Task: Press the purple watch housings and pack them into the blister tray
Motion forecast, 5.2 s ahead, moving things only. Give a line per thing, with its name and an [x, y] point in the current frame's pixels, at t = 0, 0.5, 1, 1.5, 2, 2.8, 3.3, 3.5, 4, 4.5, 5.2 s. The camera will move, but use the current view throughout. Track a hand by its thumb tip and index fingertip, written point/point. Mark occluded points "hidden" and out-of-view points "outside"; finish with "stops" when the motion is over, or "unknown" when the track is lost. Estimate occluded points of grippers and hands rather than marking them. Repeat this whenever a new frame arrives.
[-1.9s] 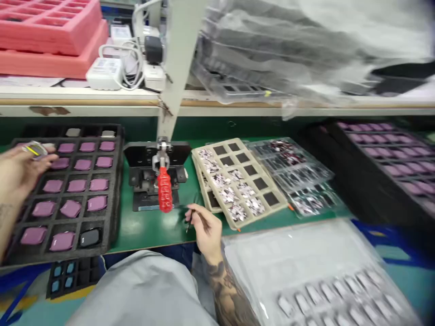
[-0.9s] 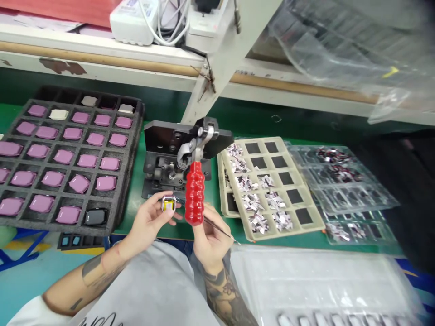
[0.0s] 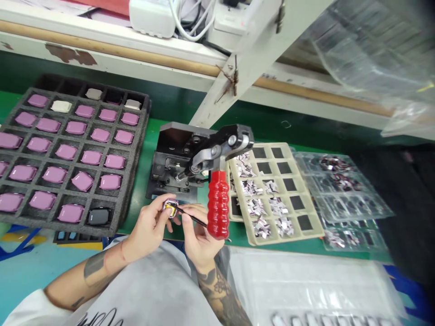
black metal tweezers: [197, 220] [197, 218] [255, 233] [193, 208] stops
purple watch housing: [170, 208] [168, 206] [168, 204] [162, 209] [164, 208] [170, 213] [171, 215] [172, 220] [200, 241] [217, 275] [188, 236]
purple watch back cover: hidden hidden hidden hidden hidden hidden hidden hidden hidden outside [248, 286]
left hand: [172, 207]/[176, 198] [172, 206]/[172, 195] [171, 202]/[171, 193] [167, 212]/[169, 205] [170, 212]/[172, 205] [173, 214]/[180, 210] [176, 217]/[179, 220] [175, 217]/[174, 222] [204, 250]/[208, 244] [222, 288]/[218, 265] [193, 239]/[186, 215]
right hand: [183, 217]/[184, 209] [195, 216]/[193, 212] [239, 227]/[231, 227] [220, 202]/[213, 193] [256, 162]/[261, 160] [181, 211]/[178, 209] [179, 215]/[174, 210] [168, 228]/[170, 209] [261, 279]/[263, 266] outside [244, 288]/[242, 269]

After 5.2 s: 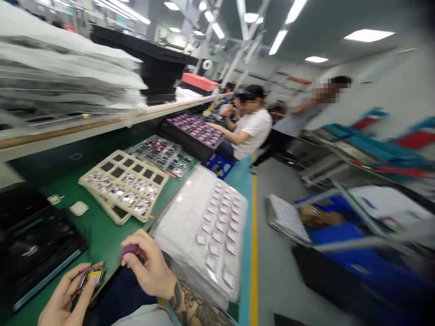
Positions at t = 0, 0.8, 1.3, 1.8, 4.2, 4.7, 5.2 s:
purple watch housing: [91, 276] outside outside outside hidden hidden hidden
purple watch back cover: [130, 251] [41, 276] [42, 279] [43, 291] hidden hidden hidden
red press lever: outside outside outside outside outside [15, 231] [15, 231]
left hand: [89, 273]/[83, 262] [37, 275]/[49, 259] [40, 291]/[41, 275] [56, 287]/[43, 285] unknown
right hand: [126, 256]/[122, 245] [58, 275]/[34, 276] [47, 272]/[41, 276] outside outside [52, 234]/[49, 219] [87, 238]/[90, 237]

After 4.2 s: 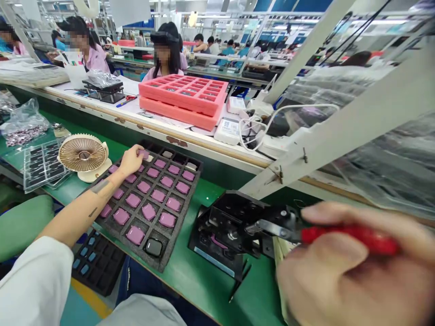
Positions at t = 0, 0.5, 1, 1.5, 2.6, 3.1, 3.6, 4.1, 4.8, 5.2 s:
black metal tweezers: [239, 283] [239, 283] [248, 291] [254, 296] [237, 294] [239, 287] outside [246, 280] stops
purple watch housing: hidden hidden hidden hidden [210, 271] [208, 268] [209, 269] [210, 278] [209, 276] [212, 281]
purple watch housing: [143, 154] [150, 152] [156, 150] stops
red press lever: [350, 240] [273, 260] stops
left hand: [143, 156]/[145, 152] [157, 148]/[155, 143] [185, 163]/[183, 156] unknown
right hand: [302, 242]/[296, 229] [276, 285]/[298, 283] [243, 283]/[240, 280] [252, 293]/[247, 275] [231, 290]/[229, 283] [245, 293]/[243, 287] [329, 325]/[325, 316] [300, 278]/[285, 260] [324, 270]/[313, 260] [222, 282]/[218, 281]

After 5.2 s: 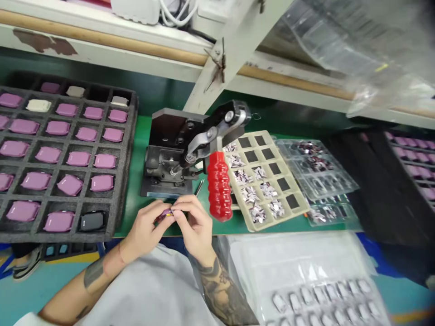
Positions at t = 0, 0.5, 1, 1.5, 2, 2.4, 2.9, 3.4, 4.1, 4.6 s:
purple watch housing: [167, 214] [165, 214] [163, 214] [169, 214] [169, 212] [170, 210] [170, 208] [157, 204] [162, 209] [164, 207]
purple watch back cover: hidden hidden hidden hidden [294, 311] [287, 307] [229, 243] [168, 203] stops
red press lever: [220, 186] [220, 186] [220, 186] [220, 186] [220, 186] [220, 186] [220, 186] [220, 186] [220, 186] [218, 197]
left hand: [174, 216]/[176, 216] [173, 216]/[172, 219] [171, 214]/[164, 224] [170, 217]/[172, 212] unknown
right hand: [175, 211]/[171, 212] [175, 209]/[171, 208] [165, 225]/[164, 208] [192, 220]/[196, 206] [291, 316]/[291, 301] [285, 313]/[281, 298] [240, 248]/[239, 243] [175, 210]/[168, 202] [171, 206]/[166, 205] [223, 173]/[205, 155]

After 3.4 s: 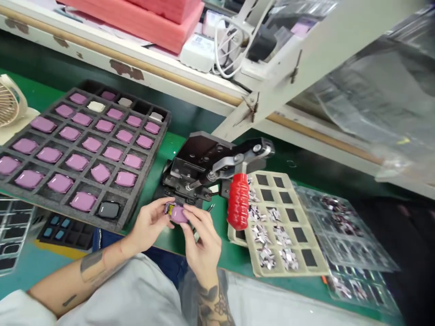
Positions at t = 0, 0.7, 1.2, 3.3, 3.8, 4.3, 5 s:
purple watch housing: hidden hidden hidden [114, 190] [101, 184] [97, 181] hidden
purple watch housing: [170, 210] [174, 216] [175, 215] [181, 186] stops
left hand: [175, 215]/[176, 200] [171, 216]/[175, 214] [175, 217]/[180, 206] [112, 195]/[117, 184] [101, 186]/[98, 173] [94, 183]/[91, 172] [93, 87]/[93, 79]
right hand: [183, 223]/[180, 212] [180, 218]/[176, 215] [250, 190]/[232, 174] unknown

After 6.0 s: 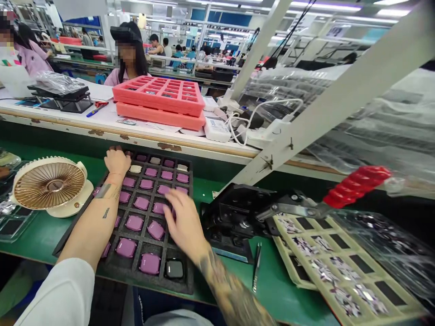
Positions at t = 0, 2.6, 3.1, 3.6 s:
purple watch housing: [141, 158] hidden hidden outside

